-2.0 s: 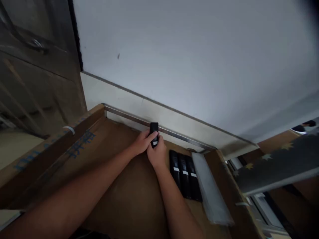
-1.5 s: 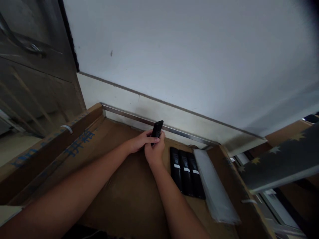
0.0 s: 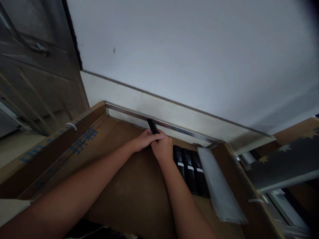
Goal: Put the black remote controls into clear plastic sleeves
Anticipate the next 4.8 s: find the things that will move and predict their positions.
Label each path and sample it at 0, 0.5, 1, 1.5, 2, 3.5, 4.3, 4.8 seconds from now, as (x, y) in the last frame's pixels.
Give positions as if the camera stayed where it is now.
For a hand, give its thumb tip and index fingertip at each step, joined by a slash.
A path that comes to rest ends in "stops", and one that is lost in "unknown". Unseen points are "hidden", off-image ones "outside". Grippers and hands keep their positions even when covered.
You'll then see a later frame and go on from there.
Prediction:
black remote control: (155, 131) (154, 131) (154, 131) (154, 131) (155, 131) (163, 130) (189, 135) (221, 193)
left hand: (163, 136)/(163, 138) (163, 136)/(162, 139) (162, 136)/(162, 139) (163, 137)/(162, 139) (162, 136)/(162, 138) (157, 125)/(167, 134) (163, 131)/(164, 141) (165, 136)/(164, 147)
right hand: (152, 134)/(152, 132) (154, 136)/(152, 133) (153, 135)/(152, 133) (153, 135)/(152, 133) (153, 135)/(152, 132) (156, 130)/(155, 131) (182, 135)/(186, 138) (217, 199)/(227, 206)

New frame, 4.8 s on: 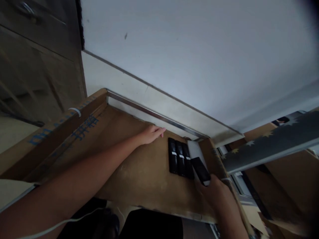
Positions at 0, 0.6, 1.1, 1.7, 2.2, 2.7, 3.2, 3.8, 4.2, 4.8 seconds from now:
black remote control: (203, 175) (205, 162) (165, 128) (157, 133) (158, 132) (163, 132) (165, 131) (165, 131) (152, 127) (150, 128)
clear plastic sleeve: (197, 158) (192, 164) (158, 138) (137, 112) (143, 109) (147, 113) (146, 112) (146, 111) (138, 105) (150, 105)
left hand: (166, 129)/(163, 138) (170, 136)/(165, 142) (163, 126)/(163, 135) (137, 107)/(138, 99) (147, 109)/(150, 105) (157, 120)/(158, 119) (156, 120)/(157, 114) (156, 112)/(155, 114) (146, 101)/(146, 105) (160, 116)/(158, 115)
right hand: (200, 180)/(206, 184) (194, 164)/(200, 164) (159, 140)/(157, 135) (148, 127)/(149, 130) (151, 125)/(152, 127) (157, 126)/(158, 128) (160, 124)/(160, 125) (164, 122)/(160, 123) (148, 131)/(151, 134) (146, 132)/(150, 126)

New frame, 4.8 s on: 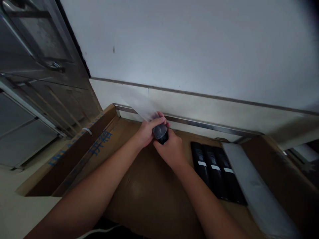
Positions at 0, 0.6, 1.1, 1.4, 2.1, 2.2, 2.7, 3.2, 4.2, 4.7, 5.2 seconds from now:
black remote control: (161, 135) (163, 133) (158, 133) (157, 133) (156, 132) (156, 132) (156, 131) (149, 127) (146, 119) (147, 118) (143, 111)
clear plastic sleeve: (145, 109) (149, 98) (139, 88) (144, 85) (157, 105) (156, 114) (155, 119) (144, 116) (142, 111) stops
left hand: (165, 118)/(163, 118) (174, 128)/(174, 126) (167, 126)/(172, 121) (165, 130)/(174, 121) (166, 124)/(171, 114) (166, 123)/(170, 114) (165, 121)/(169, 114) (149, 106)/(155, 106) (145, 104)/(152, 101) (147, 103)/(154, 101) (149, 105)/(154, 102)
right hand: (157, 140)/(161, 132) (157, 138)/(166, 121) (168, 130)/(163, 127) (166, 131)/(162, 128) (163, 138)/(159, 138) (163, 141)/(159, 142) (165, 145)/(162, 145) (162, 140)/(157, 142) (162, 132)/(161, 134) (163, 131)/(164, 133) (165, 130)/(167, 130)

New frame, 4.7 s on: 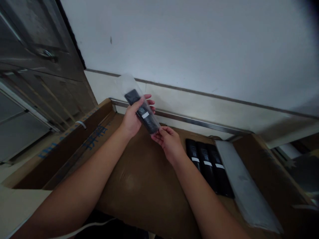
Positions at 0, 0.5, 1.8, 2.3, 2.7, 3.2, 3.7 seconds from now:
black remote control: (143, 113) (140, 106) (145, 108) (146, 118) (147, 120) (151, 116) (125, 122)
clear plastic sleeve: (139, 106) (140, 106) (147, 117) (147, 125) (148, 126) (151, 124) (120, 133)
left hand: (144, 97)/(151, 96) (145, 99)/(151, 97) (147, 107)/(160, 108) (136, 93)/(147, 100) (138, 95)/(147, 101) (156, 105)/(155, 109) (138, 112)/(136, 114)
right hand: (159, 127)/(159, 129) (161, 126)/(163, 126) (157, 123)/(154, 127) (141, 139)/(146, 138) (139, 143)/(144, 145) (142, 139)/(145, 146) (137, 148)/(134, 153)

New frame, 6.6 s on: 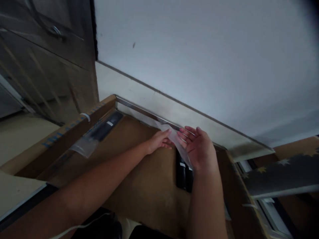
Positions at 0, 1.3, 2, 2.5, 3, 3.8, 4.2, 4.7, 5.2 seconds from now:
black remote control: (181, 168) (182, 167) (171, 152) (168, 162) (167, 150) (164, 146) (165, 147) (165, 150) (165, 151)
clear plastic sleeve: (175, 141) (158, 136) (148, 130) (141, 124) (143, 126) (144, 121) (146, 122) (148, 122) (141, 115)
left hand: (172, 130)/(175, 137) (164, 122)/(162, 125) (151, 112)/(151, 114) (136, 102)/(138, 107) (138, 101)/(139, 106) (153, 112)/(155, 115) (152, 110)/(154, 114) (151, 109)/(155, 112) (150, 108)/(151, 110)
right hand: (197, 128)/(189, 129) (175, 149)/(184, 155) (166, 139)/(168, 141) (157, 150)/(157, 151) (157, 140)/(163, 139) (156, 137)/(162, 135) (156, 135)/(164, 138) (162, 131)/(162, 137) (156, 136)/(162, 139)

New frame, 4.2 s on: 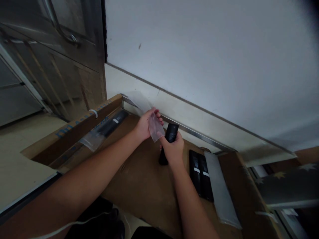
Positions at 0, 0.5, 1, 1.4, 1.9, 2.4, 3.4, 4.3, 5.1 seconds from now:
black remote control: (168, 144) (168, 147) (168, 147) (165, 151) (165, 151) (166, 146) (166, 137) stops
clear plastic sleeve: (148, 117) (150, 116) (143, 110) (149, 111) (155, 109) (158, 108) (183, 85) (198, 95) (189, 113)
left hand: (155, 107)/(157, 111) (155, 106)/(158, 110) (154, 106)/(154, 108) (162, 112)/(162, 111) (166, 118)/(168, 115) (169, 123)/(169, 120) (175, 130)/(174, 122) (176, 135)/(177, 128) (178, 138)/(177, 131)
right hand: (159, 132)/(168, 135) (165, 128)/(165, 135) (160, 133)/(165, 137) (152, 141)/(159, 136) (154, 139)/(159, 132) (158, 135)/(164, 135) (177, 130)/(175, 130) (177, 136)/(176, 138) (171, 144)/(171, 146)

